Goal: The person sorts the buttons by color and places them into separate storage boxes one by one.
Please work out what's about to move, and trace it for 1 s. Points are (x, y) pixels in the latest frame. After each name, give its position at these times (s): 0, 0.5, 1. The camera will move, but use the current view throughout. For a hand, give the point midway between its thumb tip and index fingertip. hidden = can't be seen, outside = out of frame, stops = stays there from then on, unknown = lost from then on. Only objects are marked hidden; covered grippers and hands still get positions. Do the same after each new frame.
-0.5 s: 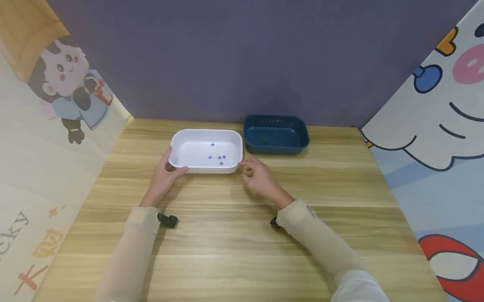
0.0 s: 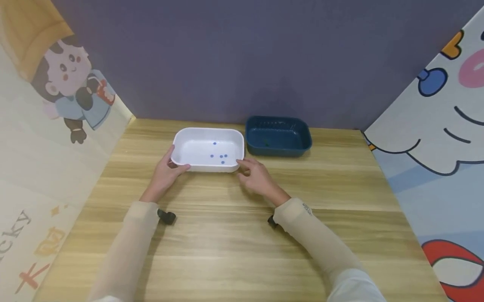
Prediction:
left hand: (181, 155) (182, 150) (182, 144)

